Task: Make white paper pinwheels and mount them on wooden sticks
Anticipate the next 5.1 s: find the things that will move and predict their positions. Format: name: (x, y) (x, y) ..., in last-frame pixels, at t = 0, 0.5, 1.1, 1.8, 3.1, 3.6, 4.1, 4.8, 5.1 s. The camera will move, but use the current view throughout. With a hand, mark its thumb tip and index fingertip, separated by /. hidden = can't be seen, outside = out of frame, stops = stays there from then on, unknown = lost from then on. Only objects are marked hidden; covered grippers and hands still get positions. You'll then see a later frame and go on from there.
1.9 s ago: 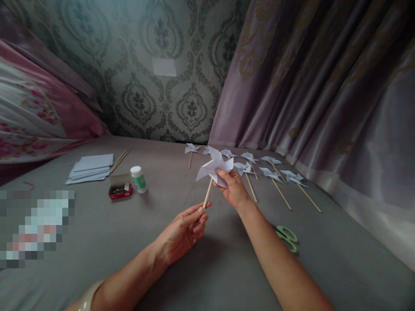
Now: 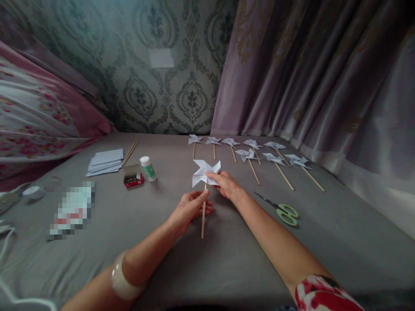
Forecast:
white paper pinwheel on a wooden stick: (206, 177) (200, 174) (198, 173) (208, 186) (210, 184) stops
left hand: (212, 189)/(209, 195) (202, 184)/(201, 176) (200, 180)/(199, 176) (198, 193)/(196, 191) (202, 186)/(203, 181) (203, 183)/(203, 181) (202, 184)/(204, 181) (203, 183)/(207, 178) (204, 184)/(207, 179)
right hand: (204, 173)/(206, 174) (197, 171)/(197, 174) (193, 171)/(195, 174) (218, 174)/(222, 181) (212, 186)/(212, 189) (212, 184)/(213, 187) (212, 184)/(213, 187) (221, 181)/(217, 178) (220, 181)/(216, 179)

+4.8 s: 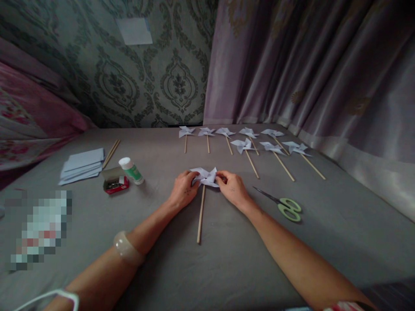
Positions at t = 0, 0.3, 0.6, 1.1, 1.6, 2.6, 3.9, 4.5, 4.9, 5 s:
white paper pinwheel on a wooden stick: (205, 181) (205, 182) (204, 182) (202, 184) (215, 162) (219, 154) (212, 157) (213, 158) (203, 154) (206, 154)
left hand: (197, 182)/(201, 176) (198, 182)/(202, 176) (191, 180)/(192, 172) (205, 211)/(199, 213) (197, 192)/(195, 195) (205, 201)/(208, 190) (203, 201)/(206, 190) (202, 201)/(205, 190) (197, 199)/(201, 186) (199, 200)/(202, 187)
right hand: (216, 178)/(212, 175) (215, 178)/(211, 176) (221, 176)/(216, 173) (209, 181)/(209, 181) (248, 155)/(242, 154) (252, 163)/(243, 140) (244, 173)/(233, 158) (240, 143)/(219, 127) (234, 238)/(208, 249) (229, 192)/(206, 190)

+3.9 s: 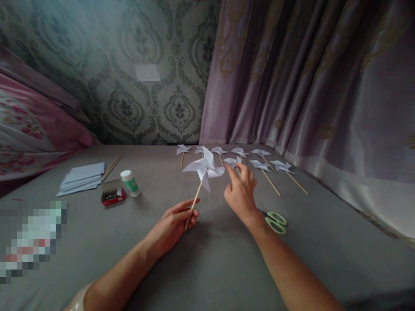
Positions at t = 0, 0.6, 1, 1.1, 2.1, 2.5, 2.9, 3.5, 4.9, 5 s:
white paper pinwheel on a wooden stick: (205, 172) (206, 172) (200, 167) (203, 167) (194, 164) (180, 162) (179, 164) (214, 158) (213, 163) (213, 163)
left hand: (195, 212)/(199, 202) (195, 212)/(198, 202) (190, 210)/(194, 198) (192, 211)/(196, 199) (189, 205)/(190, 197) (186, 203)/(185, 196) (187, 202)/(186, 196) (185, 205)/(183, 200) stops
right hand: (233, 186)/(223, 173) (229, 160)/(211, 147) (222, 246)/(198, 258) (217, 202)/(198, 200) (196, 215)/(192, 219) (185, 213)/(183, 212) (190, 208)/(189, 209) (219, 183)/(220, 184) stops

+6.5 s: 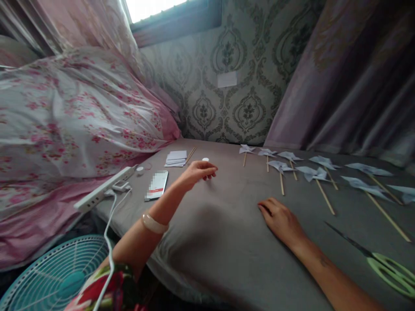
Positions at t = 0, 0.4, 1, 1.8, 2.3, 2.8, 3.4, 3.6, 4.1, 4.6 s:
square sheet of white paper: (177, 155) (177, 155) (177, 155) (180, 152) (176, 145) (170, 136) (209, 135) (231, 146) (256, 178) (263, 190)
left hand: (217, 170)/(216, 171) (175, 155)/(173, 156) (179, 158)/(177, 158) (179, 158)/(177, 154) unknown
right hand: (260, 206)/(256, 207) (258, 205)/(257, 209) (255, 205)/(257, 208) (256, 205)/(257, 208) (256, 204)/(257, 207) (257, 203)/(257, 207) (265, 198)/(261, 193) (269, 201)/(262, 194) (271, 189)/(264, 190) (268, 192)/(275, 206)

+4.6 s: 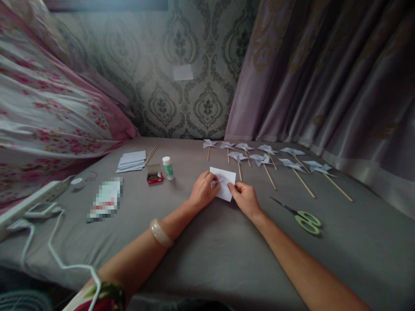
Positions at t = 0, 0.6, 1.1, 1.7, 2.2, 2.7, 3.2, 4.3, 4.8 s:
square sheet of white paper: (222, 183) (221, 181) (229, 174) (214, 167) (208, 166) (206, 165) (204, 161) stops
green-handled scissors: (300, 217) (300, 217) (300, 217) (300, 217) (306, 219) (303, 218) (243, 176) (224, 194) (224, 193)
left hand: (218, 184)/(218, 181) (223, 182)/(220, 179) (221, 177)/(218, 177) (218, 175)/(212, 178) (214, 179)/(208, 178) (212, 177)/(207, 178) (212, 173)/(205, 175) stops
right hand: (228, 184)/(235, 195) (229, 183)/(227, 189) (237, 177)/(234, 185) (257, 189)/(253, 191) (309, 225)/(309, 224) (301, 224)/(307, 227) (233, 173)/(238, 181) (211, 194)/(223, 206) (210, 195)/(224, 206)

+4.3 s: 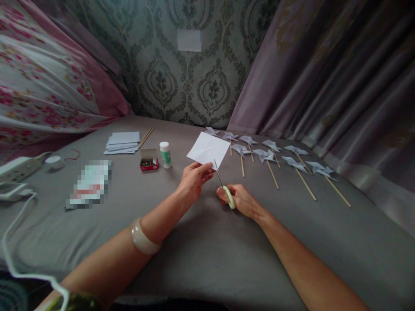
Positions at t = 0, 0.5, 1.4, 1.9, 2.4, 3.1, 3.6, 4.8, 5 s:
square sheet of white paper: (209, 150) (209, 151) (208, 149) (208, 148) (210, 150) (212, 150) (212, 150) (225, 164) (225, 166)
green-handled scissors: (224, 188) (223, 187) (223, 186) (223, 187) (224, 186) (224, 184) (225, 184) (263, 169) (263, 171)
left hand: (215, 163)/(210, 164) (215, 163)/(210, 165) (215, 163)/(209, 166) (215, 163)/(210, 165) (216, 165)/(212, 167) (217, 166)/(214, 169) (217, 166)/(213, 169) (219, 174)/(219, 171) (220, 174)/(220, 172)
right hand: (215, 190)/(224, 203) (214, 191)/(225, 202) (212, 191)/(225, 202) (212, 192)/(225, 202) (212, 191)/(225, 201) (213, 189)/(226, 200) (214, 189)/(226, 200) (245, 166)/(245, 175) (243, 169)/(244, 177)

